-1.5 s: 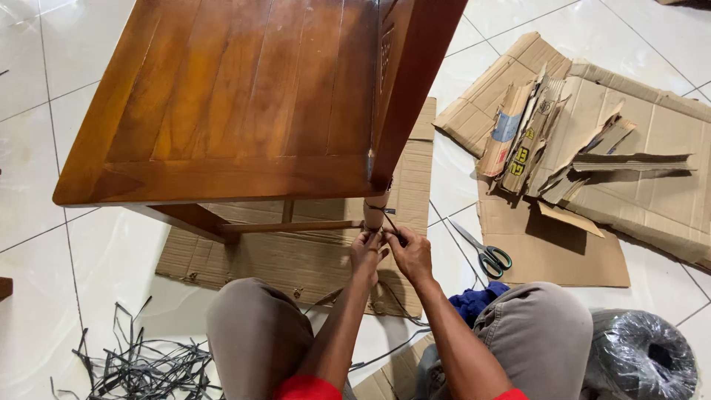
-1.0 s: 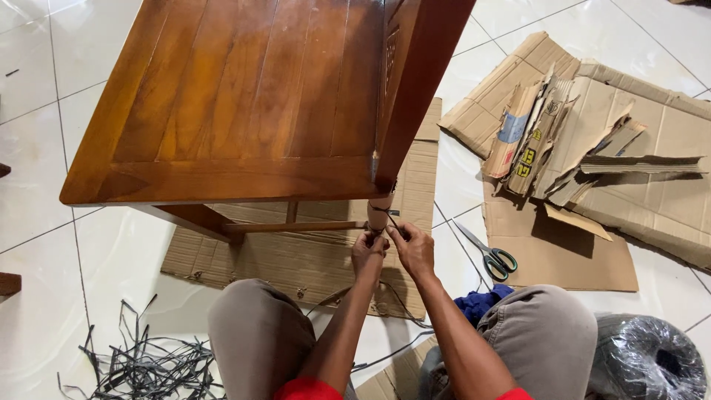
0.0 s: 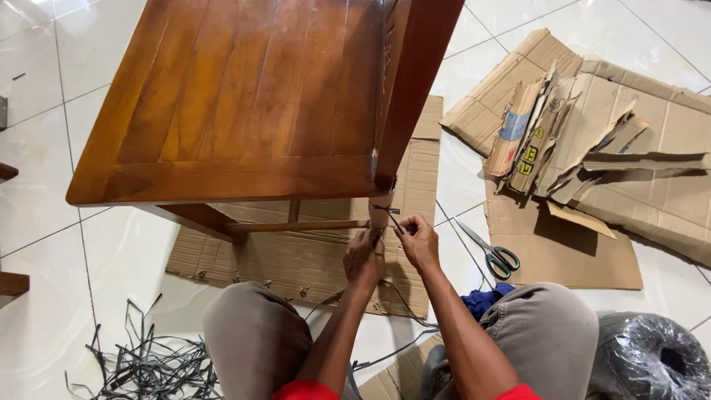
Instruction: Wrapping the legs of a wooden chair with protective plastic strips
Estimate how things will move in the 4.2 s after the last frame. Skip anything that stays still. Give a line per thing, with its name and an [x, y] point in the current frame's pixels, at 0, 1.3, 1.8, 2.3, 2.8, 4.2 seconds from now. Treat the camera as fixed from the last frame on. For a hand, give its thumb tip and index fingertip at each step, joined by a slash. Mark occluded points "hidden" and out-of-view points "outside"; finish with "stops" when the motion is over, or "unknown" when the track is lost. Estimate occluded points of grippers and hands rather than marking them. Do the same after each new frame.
right hand: [395, 227]/[400, 225] [388, 233]/[383, 228] [386, 233]/[384, 229] [388, 231]/[386, 227] [386, 230]/[385, 228] [388, 224]/[386, 235]

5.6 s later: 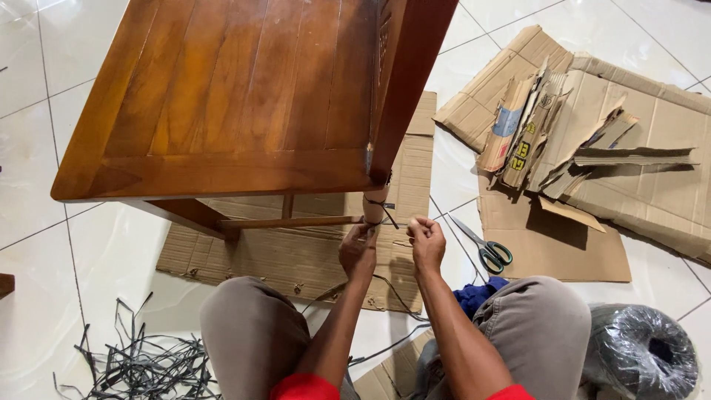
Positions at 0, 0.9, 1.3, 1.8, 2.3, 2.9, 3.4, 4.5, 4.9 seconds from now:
black plastic strip: [381, 224] [364, 221] stops
black plastic strip: hidden hidden hidden hidden hidden [244, 288] [269, 270] [334, 260] [378, 245]
left hand: [373, 230]/[372, 228] [319, 259]/[322, 254] [289, 274]/[295, 268] [280, 305]/[281, 301] [253, 327]/[244, 321] [251, 305]/[248, 301] [268, 276]/[268, 268] [321, 238]/[315, 237] [363, 247]/[357, 247]
right hand: [412, 221]/[418, 219] [383, 296]/[385, 286] [339, 286]/[340, 279] [328, 312]/[338, 308] [303, 316]/[310, 315] [304, 310]/[309, 308] [282, 299]/[280, 273] [332, 279]/[335, 279] [380, 265]/[383, 268]

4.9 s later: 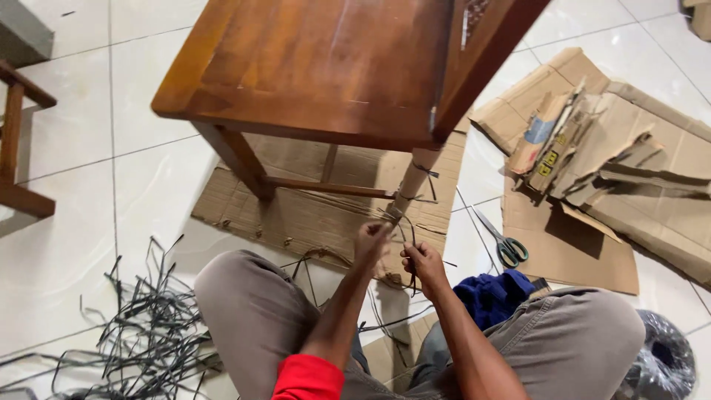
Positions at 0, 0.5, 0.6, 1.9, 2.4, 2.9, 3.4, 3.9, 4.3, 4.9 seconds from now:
black plastic strip: [404, 226] [404, 257] [397, 255] [400, 239] [411, 234] [402, 235] [401, 238] [403, 242] [400, 237] [393, 243]
left hand: [391, 225]/[383, 226] [397, 234]/[395, 236] [390, 231]/[389, 233] [389, 228]/[387, 230] [379, 223]/[377, 220] [390, 233]/[388, 237] [383, 237]/[389, 241] [384, 229]/[389, 235] [397, 233]/[389, 247] [401, 232]/[395, 236]
right hand: [405, 244]/[407, 248] [416, 255]/[414, 263] [404, 281]/[411, 288] [414, 249]/[417, 254] [450, 236]/[448, 241] [417, 224]/[418, 218] [418, 229]/[416, 233] [417, 234]/[421, 237] [420, 230]/[419, 232] [398, 252]/[396, 253]

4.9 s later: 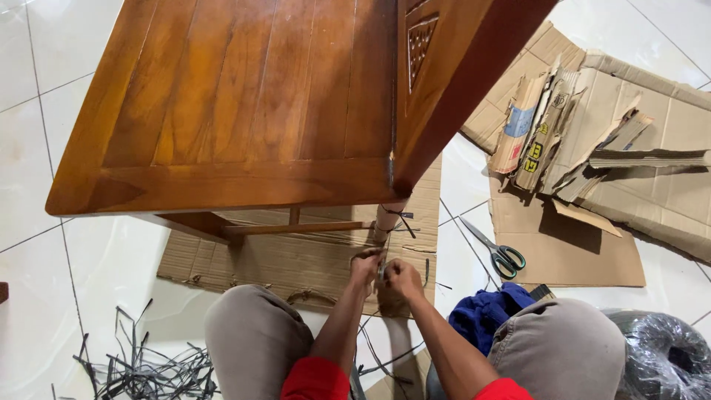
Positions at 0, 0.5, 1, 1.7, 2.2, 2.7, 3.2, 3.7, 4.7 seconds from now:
left hand: [387, 247]/[382, 250] [385, 253]/[376, 264] [372, 256]/[374, 264] [375, 250]/[373, 251] [382, 253]/[379, 256] [377, 243]/[378, 248] [375, 242]/[379, 248] [381, 258]/[379, 255] [368, 258]/[366, 264]
right hand: [387, 269]/[384, 270] [391, 256]/[393, 253] [388, 250]/[392, 243] [389, 261]/[392, 258] [390, 260]/[389, 256] [391, 255]/[389, 253] [389, 253]/[387, 253] [389, 259]/[389, 254] [406, 238]/[400, 235]

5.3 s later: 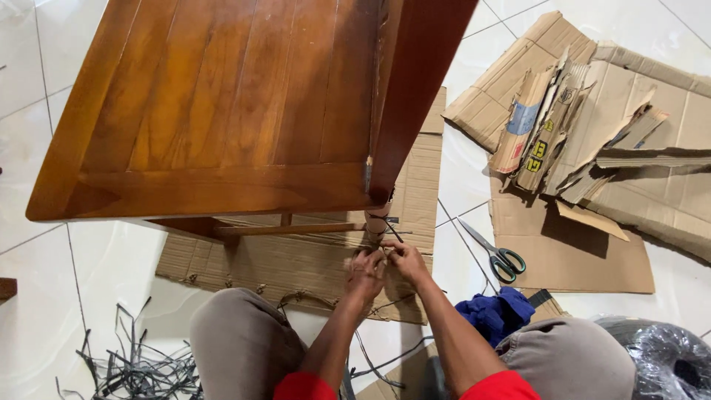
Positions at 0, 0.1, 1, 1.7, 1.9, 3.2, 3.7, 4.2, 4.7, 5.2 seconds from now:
left hand: [382, 262]/[382, 264] [381, 260]/[382, 262] [379, 251]/[380, 248] [375, 245]/[370, 249] [374, 245]/[371, 248] [377, 248]/[370, 247] [377, 248]/[370, 244] [375, 249]/[368, 246] [368, 244]/[366, 244] [369, 247]/[365, 247]

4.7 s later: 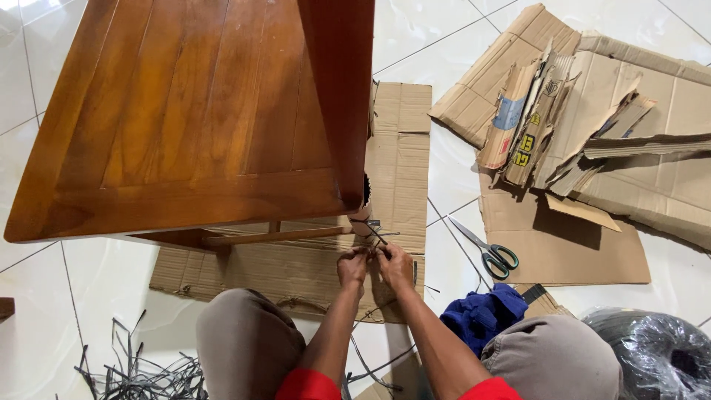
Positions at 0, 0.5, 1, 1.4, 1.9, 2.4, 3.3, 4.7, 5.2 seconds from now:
wooden chair: [211, 109] [211, 109] [211, 109] [211, 109] [211, 109] [211, 109] [211, 109] [216, 99] [219, 83]
black plastic strip: [371, 251] [372, 252] [371, 253] [371, 253] [373, 252] [374, 252] [377, 248] [314, 274] [314, 274]
left hand: [365, 246]/[364, 246] [366, 249]/[362, 249] [364, 250]/[362, 257] [363, 257]/[364, 254] [370, 254]/[364, 249] [368, 255]/[365, 252] [358, 247]/[361, 246] [162, 215]/[167, 212] [148, 220]/[133, 226]
right hand: [378, 252]/[379, 249] [381, 250]/[379, 248] [376, 255]/[373, 249] [375, 257]/[373, 250] [376, 254]/[373, 250] [377, 255]/[376, 252] [392, 244]/[396, 249] [338, 183]/[368, 147] [353, 150]/[377, 119]

